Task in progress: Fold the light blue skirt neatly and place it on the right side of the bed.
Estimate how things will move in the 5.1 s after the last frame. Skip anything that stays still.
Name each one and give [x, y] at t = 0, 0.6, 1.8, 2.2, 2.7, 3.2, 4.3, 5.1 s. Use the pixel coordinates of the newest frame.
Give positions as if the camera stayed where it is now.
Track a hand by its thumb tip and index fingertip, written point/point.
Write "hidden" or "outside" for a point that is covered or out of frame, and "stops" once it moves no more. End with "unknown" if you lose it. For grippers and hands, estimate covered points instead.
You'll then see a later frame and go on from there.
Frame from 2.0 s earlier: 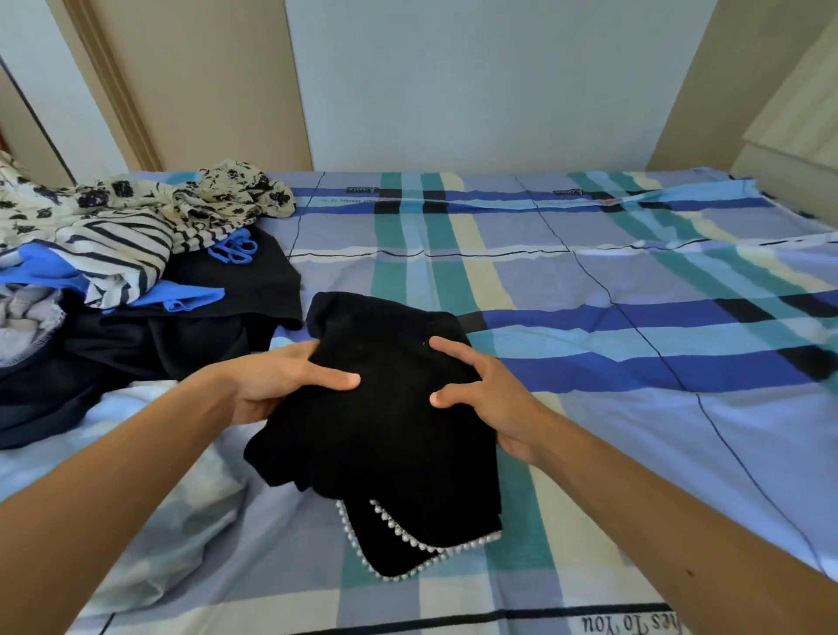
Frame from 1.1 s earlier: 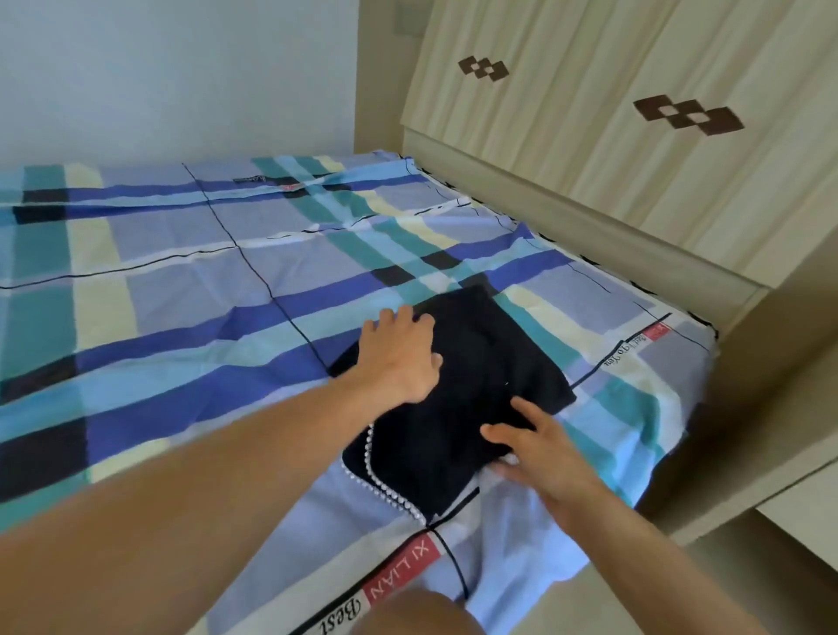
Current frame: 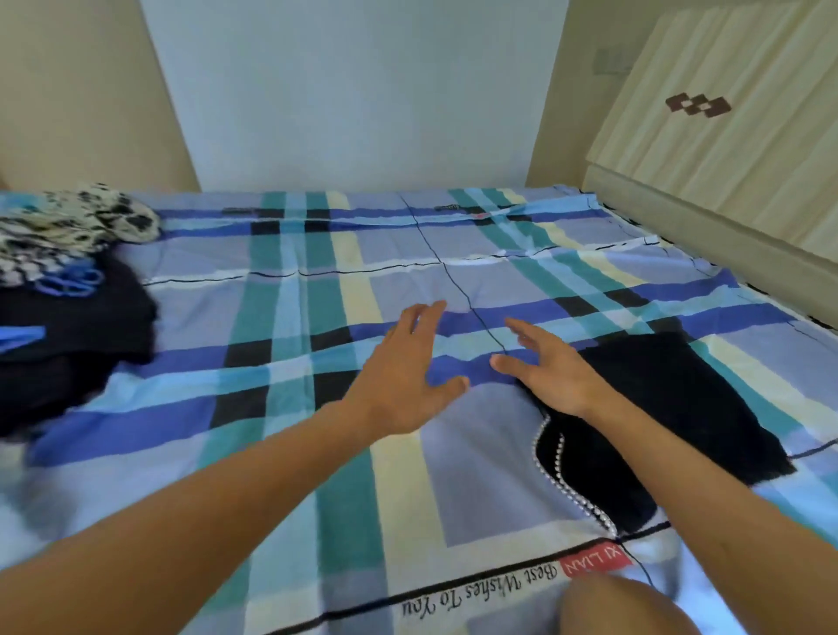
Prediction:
light blue tie-dye skirt: [26, 504] [26, 504] [218, 434] [303, 435] [257, 450] [224, 432] [228, 453] [208, 398]
left hand: [466, 378]/[441, 303] [25, 559]/[8, 446] [171, 495]/[166, 385] [192, 453]/[169, 377] [282, 413]/[252, 338] [69, 309]/[87, 324] outside/[14, 316] outside/[4, 327]
right hand: [491, 360]/[503, 317] [210, 441]/[227, 369] [325, 299]/[351, 312] [408, 310]/[409, 302] [313, 399]/[306, 359] [393, 306]/[403, 291] [490, 313]/[485, 303] [479, 296]/[482, 317]

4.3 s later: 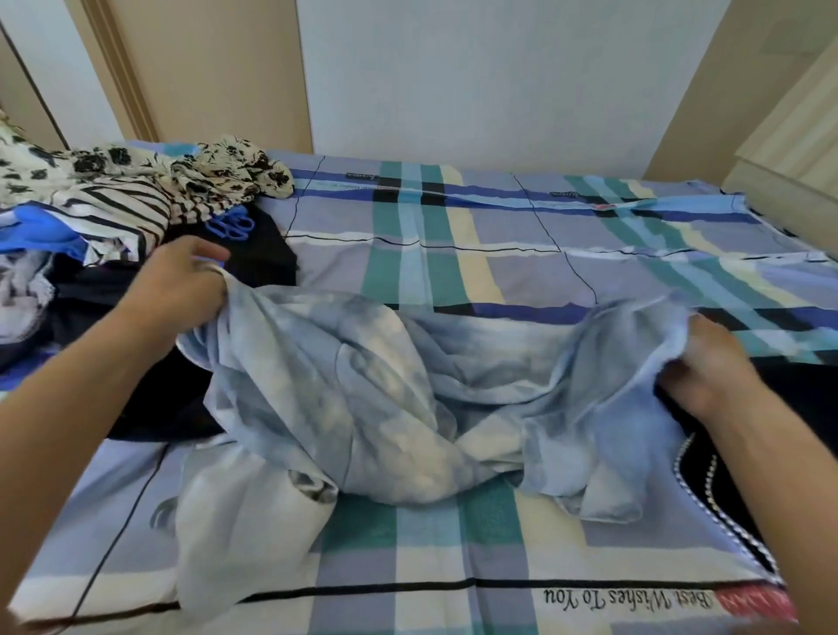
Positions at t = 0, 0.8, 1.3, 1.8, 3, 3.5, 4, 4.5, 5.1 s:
light blue tie-dye skirt: [399, 406] [394, 351] [386, 401] [450, 409] [527, 411] [554, 394] [503, 338] [495, 323] [456, 376]
left hand: [213, 273]/[230, 250] [213, 254]/[233, 258] [323, 284]/[344, 310] [295, 426]/[315, 336] [437, 453]/[451, 365] [439, 304]/[437, 345] [310, 275]/[314, 225] [289, 19]/[311, 55] [232, 239]/[292, 202]
right hand: [660, 314]/[661, 302] [660, 294]/[659, 316] [552, 322]/[605, 243] [679, 325]/[669, 306] [589, 391]/[554, 351] [454, 521]/[487, 366] [580, 195]/[541, 174] [600, 234]/[584, 178] [565, 314]/[550, 335]

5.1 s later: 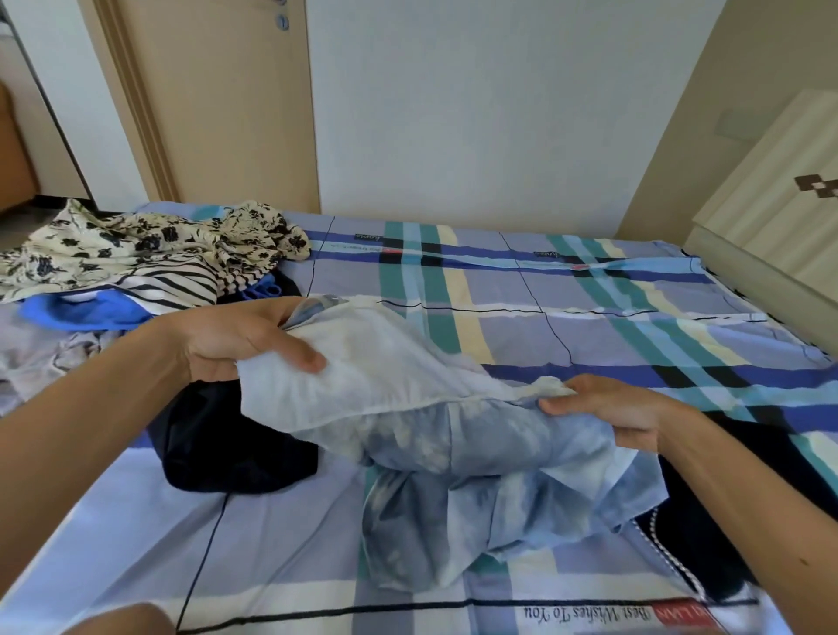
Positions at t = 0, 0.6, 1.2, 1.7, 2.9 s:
light blue tie-dye skirt: [458, 445] [478, 485] [530, 41] outside [409, 49]
left hand: [322, 371]/[355, 339] [393, 517]/[373, 447] outside outside outside
right hand: [534, 405]/[526, 413] [530, 461]/[528, 447] outside outside outside

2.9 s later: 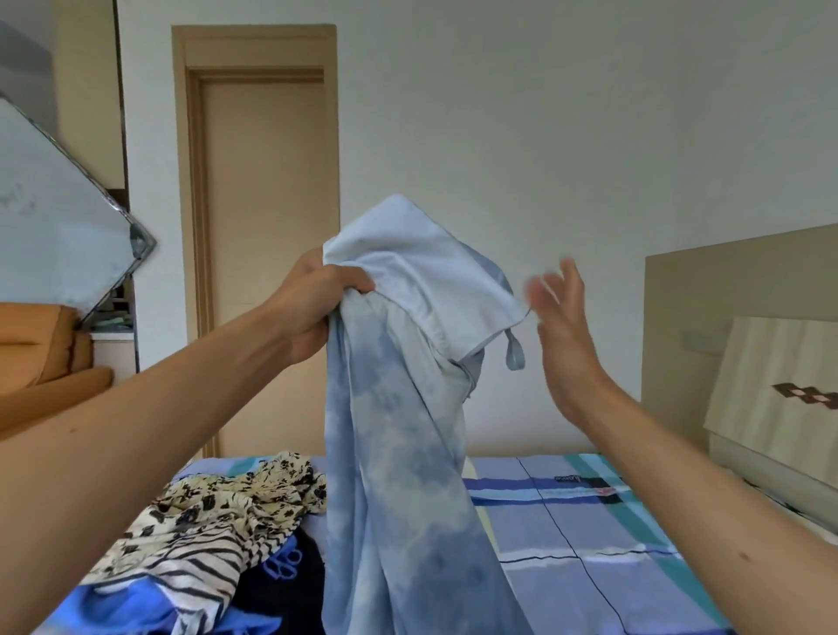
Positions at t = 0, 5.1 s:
light blue tie-dye skirt: [399, 426] outside
left hand: [369, 289]/[382, 253] [435, 609]/[438, 611]
right hand: [525, 281]/[555, 252] outside/[516, 625]

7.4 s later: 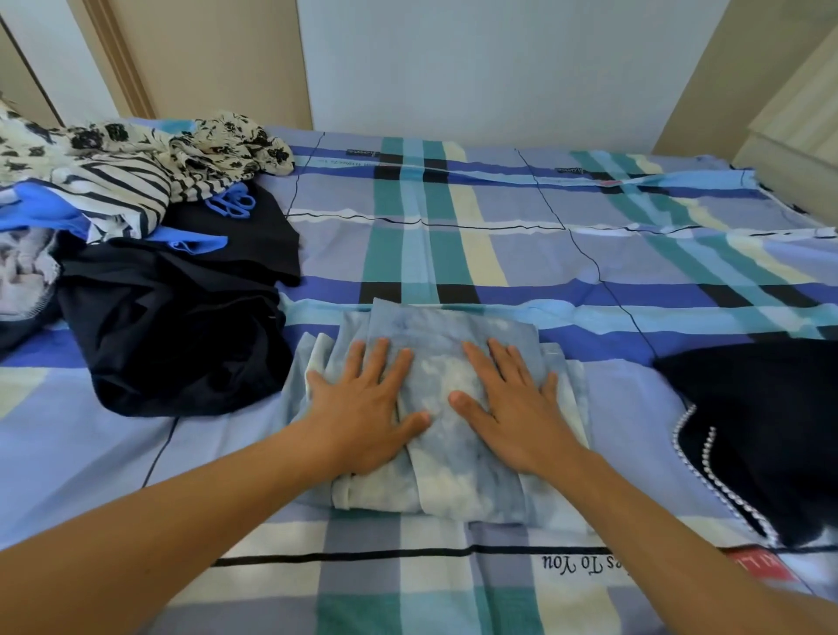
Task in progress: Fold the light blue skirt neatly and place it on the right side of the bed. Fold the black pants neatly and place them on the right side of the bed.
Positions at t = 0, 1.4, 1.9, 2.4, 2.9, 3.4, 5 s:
light blue tie-dye skirt: [436, 412] [461, 389] [592, 295] [792, 439] [755, 417] stops
black pants: [177, 331] [177, 331] [177, 331] hidden hidden hidden [268, 332]
left hand: [430, 410]/[405, 345] [410, 384]/[408, 376] [571, 296]/[577, 294] [816, 459]/[766, 421] outside [816, 463]/[760, 360] [343, 328]/[370, 313]
right hand: [454, 389]/[470, 338] [494, 364]/[507, 349] [681, 303]/[678, 261] outside outside [829, 392]/outside [357, 426]/[383, 297]

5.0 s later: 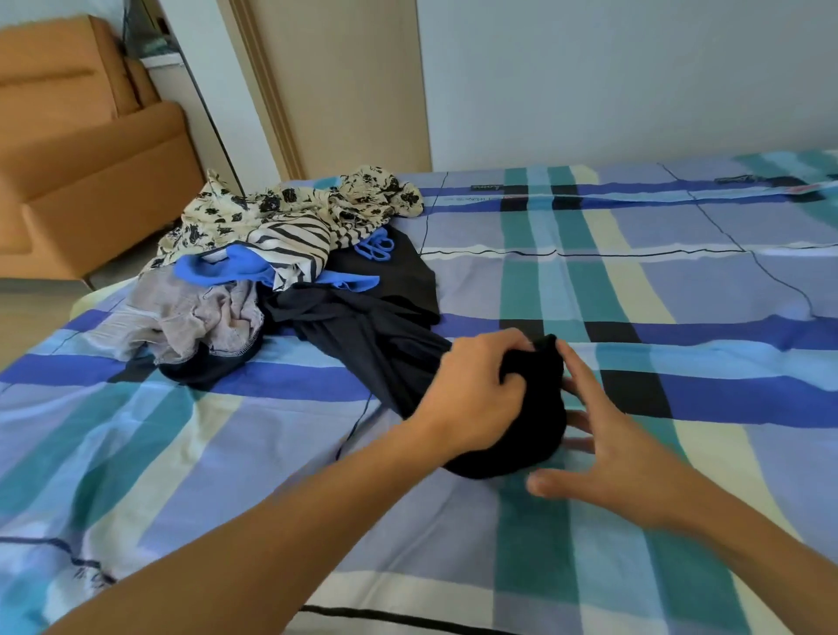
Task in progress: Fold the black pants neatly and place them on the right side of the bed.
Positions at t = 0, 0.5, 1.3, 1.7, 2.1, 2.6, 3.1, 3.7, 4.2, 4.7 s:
black pants: [445, 386] [496, 406] [591, 442] [620, 440] [646, 472] [634, 547] [725, 396] outside outside hidden
left hand: [506, 378]/[533, 361] [521, 444]/[517, 339] [541, 479]/[566, 401] [604, 357]/[597, 343] [562, 366]/[548, 377] [600, 372]/[545, 324] [502, 153]/[453, 145] outside outside outside

